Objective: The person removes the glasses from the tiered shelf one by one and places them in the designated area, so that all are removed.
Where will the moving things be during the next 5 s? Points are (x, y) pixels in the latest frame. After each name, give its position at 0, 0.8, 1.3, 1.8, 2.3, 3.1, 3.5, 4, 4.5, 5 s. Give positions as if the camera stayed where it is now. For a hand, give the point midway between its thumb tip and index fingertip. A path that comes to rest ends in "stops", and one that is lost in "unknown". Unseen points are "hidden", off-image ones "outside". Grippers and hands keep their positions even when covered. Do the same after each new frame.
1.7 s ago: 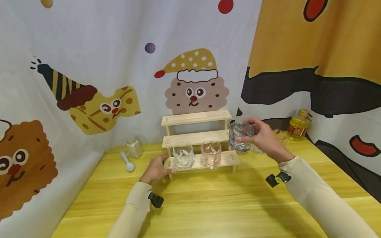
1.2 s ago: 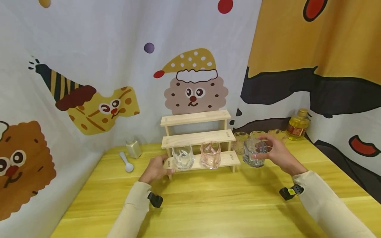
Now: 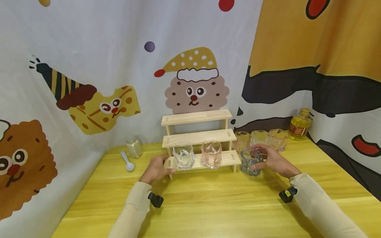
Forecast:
pink glass: (211, 154) (211, 154) (211, 154) (212, 154) (211, 154) (211, 155) (215, 154) (229, 151) (251, 149) (272, 148)
right hand: (251, 158) (246, 155) (224, 153) (214, 150) (212, 149) (212, 150) (215, 149) (230, 144) (252, 141) (272, 140)

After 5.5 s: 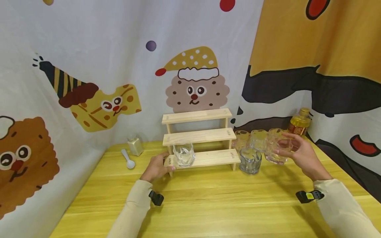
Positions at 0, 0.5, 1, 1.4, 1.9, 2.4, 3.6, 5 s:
pink glass: (277, 149) (274, 155) (272, 159) stops
clear glass: (184, 155) (184, 155) (184, 155) (184, 155) (184, 155) (184, 155) (183, 153) (223, 145)
right hand: (279, 142) (275, 149) (272, 152) (271, 154) (272, 154) (241, 147) (183, 147) (226, 139)

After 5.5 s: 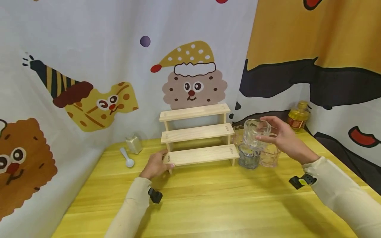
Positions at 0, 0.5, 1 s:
clear glass: (256, 134) (286, 132) (296, 136)
right hand: (260, 128) (291, 124) (303, 129)

